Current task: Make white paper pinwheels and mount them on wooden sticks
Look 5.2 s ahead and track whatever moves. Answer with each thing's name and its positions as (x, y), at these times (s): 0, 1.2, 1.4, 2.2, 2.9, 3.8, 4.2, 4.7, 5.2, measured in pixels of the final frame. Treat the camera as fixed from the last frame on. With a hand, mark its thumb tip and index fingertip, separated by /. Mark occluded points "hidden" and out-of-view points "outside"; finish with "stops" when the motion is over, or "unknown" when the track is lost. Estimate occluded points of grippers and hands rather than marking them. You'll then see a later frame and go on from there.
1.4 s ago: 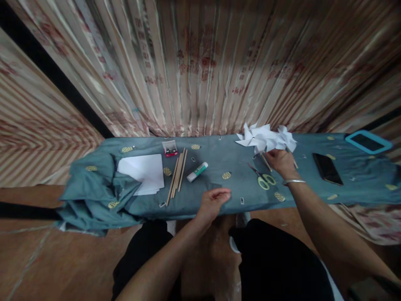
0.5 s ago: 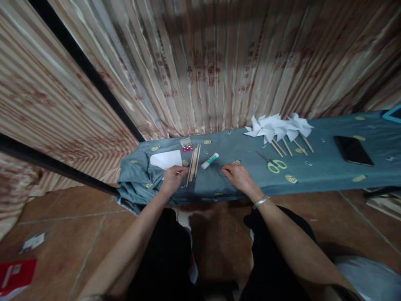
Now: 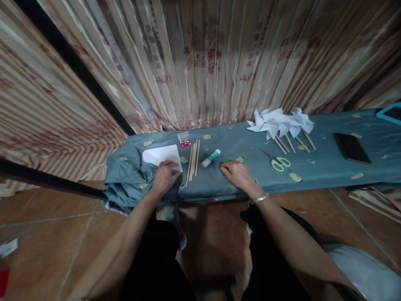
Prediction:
white square paper sheet: (164, 156) (165, 156) (164, 156) (164, 156) (181, 133) (243, 156) (240, 153) (244, 146) (245, 147)
green and white glue stick: (211, 157) (211, 157) (211, 157) (211, 157) (211, 157) (210, 153) (210, 147) (206, 153) (206, 153)
left hand: (178, 173)/(179, 167) (178, 171)/(179, 168) (177, 171)/(179, 169) (171, 168)/(173, 169) (181, 150)/(182, 150) (206, 159)/(212, 150) (211, 163)/(220, 156) (230, 167)/(231, 167) (228, 167)/(230, 158)
right hand: (223, 168)/(221, 170) (223, 170)/(220, 170) (223, 170)/(221, 170) (223, 170)/(221, 170) (224, 166)/(221, 165) (253, 157)/(254, 162) (250, 156)/(247, 156) (236, 176)/(237, 159) (248, 160)/(244, 161)

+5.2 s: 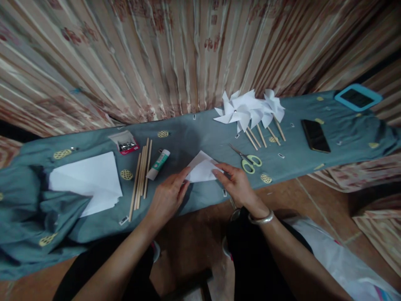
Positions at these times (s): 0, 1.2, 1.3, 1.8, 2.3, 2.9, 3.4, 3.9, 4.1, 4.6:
white square paper sheet: (202, 169) (199, 167) (199, 167) (199, 165) (203, 167) (203, 167) (208, 159) (199, 170) (199, 174) (197, 176)
left hand: (188, 184)/(191, 169) (204, 200)/(203, 178) (204, 201)/(203, 178) (205, 200)/(203, 178) (199, 202)/(197, 181) (191, 206)/(189, 183) (198, 193)/(211, 179) (192, 187)/(199, 184) (189, 194)/(196, 189) (181, 189)/(184, 182)
right hand: (214, 171)/(210, 171) (209, 160)/(210, 155) (209, 160)/(210, 154) (203, 171)/(208, 156) (229, 170)/(233, 155) (224, 170)/(223, 165) (221, 180)/(218, 180) (221, 179)/(208, 170) (219, 184)/(211, 181) (211, 175)/(209, 177)

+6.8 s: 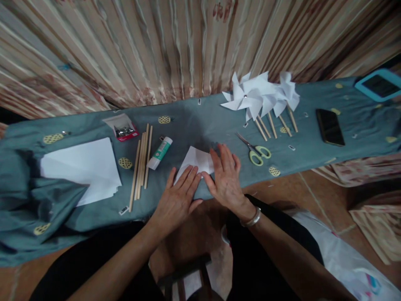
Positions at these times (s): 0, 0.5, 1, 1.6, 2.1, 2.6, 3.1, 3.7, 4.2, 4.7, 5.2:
white square paper sheet: (196, 163) (199, 165) (197, 168) (199, 166) (199, 165) (195, 167) (197, 168) (205, 168) (199, 160) (184, 148) (180, 151)
green-handled scissors: (256, 151) (256, 151) (256, 151) (256, 151) (256, 151) (256, 151) (256, 151) (255, 151) (255, 151) (241, 155) (218, 185)
left hand: (201, 198)/(201, 175) (191, 202)/(191, 180) (171, 215)/(173, 194) (180, 218)/(180, 195) (185, 214)/(187, 192) (185, 213)/(183, 192) (178, 201)/(161, 175) (199, 183)/(192, 179) (186, 172)/(182, 169) (170, 160)/(167, 158) (164, 161)/(162, 163)
right hand: (205, 171)/(210, 150) (228, 163)/(232, 145) (227, 163)/(230, 148) (226, 161)/(225, 151) (234, 159)/(226, 144) (209, 156)/(207, 145) (219, 161)/(214, 159) (245, 154)/(238, 144) (261, 158)/(259, 150) (244, 162)/(242, 151) (221, 199)/(211, 184)

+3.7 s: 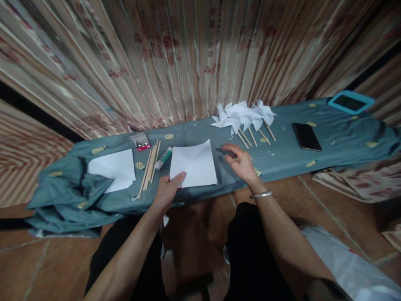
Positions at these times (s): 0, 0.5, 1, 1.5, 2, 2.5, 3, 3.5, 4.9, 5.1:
white square paper sheet: (194, 165) (191, 161) (180, 151) (177, 154) (170, 148) (176, 150) (177, 151) (177, 152) (183, 154) (184, 155)
green-handled scissors: (239, 157) (239, 157) (223, 157) (202, 177) (204, 180) stops
left hand: (188, 173)/(186, 175) (181, 168)/(180, 169) (170, 158)/(169, 159) (166, 159)/(165, 163) (160, 157)/(160, 160) (165, 158)/(165, 160) (166, 158)/(166, 159) (166, 158)/(166, 159) (172, 161)/(172, 163) (173, 162)/(173, 163)
right hand: (226, 156)/(220, 150) (243, 161)/(242, 156) (224, 161)/(224, 155) (201, 183)/(198, 177) (204, 187)/(197, 184) (202, 186)/(196, 184) (202, 185)/(197, 185) (202, 188)/(197, 184) (202, 186)/(200, 184) (202, 187)/(200, 185)

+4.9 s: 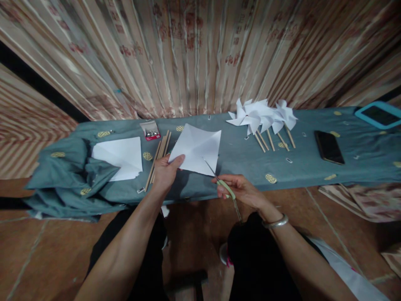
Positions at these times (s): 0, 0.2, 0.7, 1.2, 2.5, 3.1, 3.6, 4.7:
green-handled scissors: (221, 182) (221, 182) (222, 182) (222, 181) (222, 181) (223, 181) (222, 180) (243, 174)
right hand: (218, 189)/(213, 185) (218, 189)/(213, 186) (218, 188)/(215, 187) (217, 188)/(216, 188) (217, 187)/(217, 189) (219, 188)/(217, 192) (217, 187)/(215, 188) (238, 181)/(233, 175)

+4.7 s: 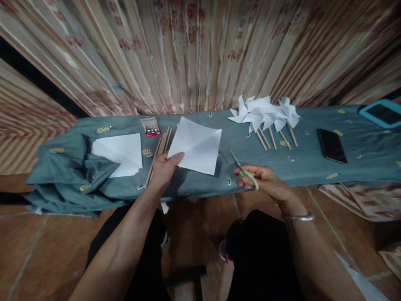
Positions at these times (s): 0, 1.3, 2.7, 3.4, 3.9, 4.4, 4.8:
white square paper sheet: (196, 146) (204, 148) (188, 139) (187, 139) (187, 140) (188, 142) (190, 142)
green-handled scissors: (244, 171) (227, 150) (205, 184) (204, 185) (204, 184) (206, 183) (207, 182)
left hand: (185, 154)/(182, 154) (212, 164)/(205, 154) (193, 152)/(188, 149) (192, 152)/(188, 149) (192, 151)/(188, 149) (191, 154)/(188, 150) (193, 156)/(191, 153)
right hand: (239, 178)/(234, 173) (214, 154)/(218, 146) (198, 187)/(194, 192) (196, 190)/(196, 192) (196, 191)/(198, 192) (197, 190)/(199, 192) (198, 187)/(198, 189)

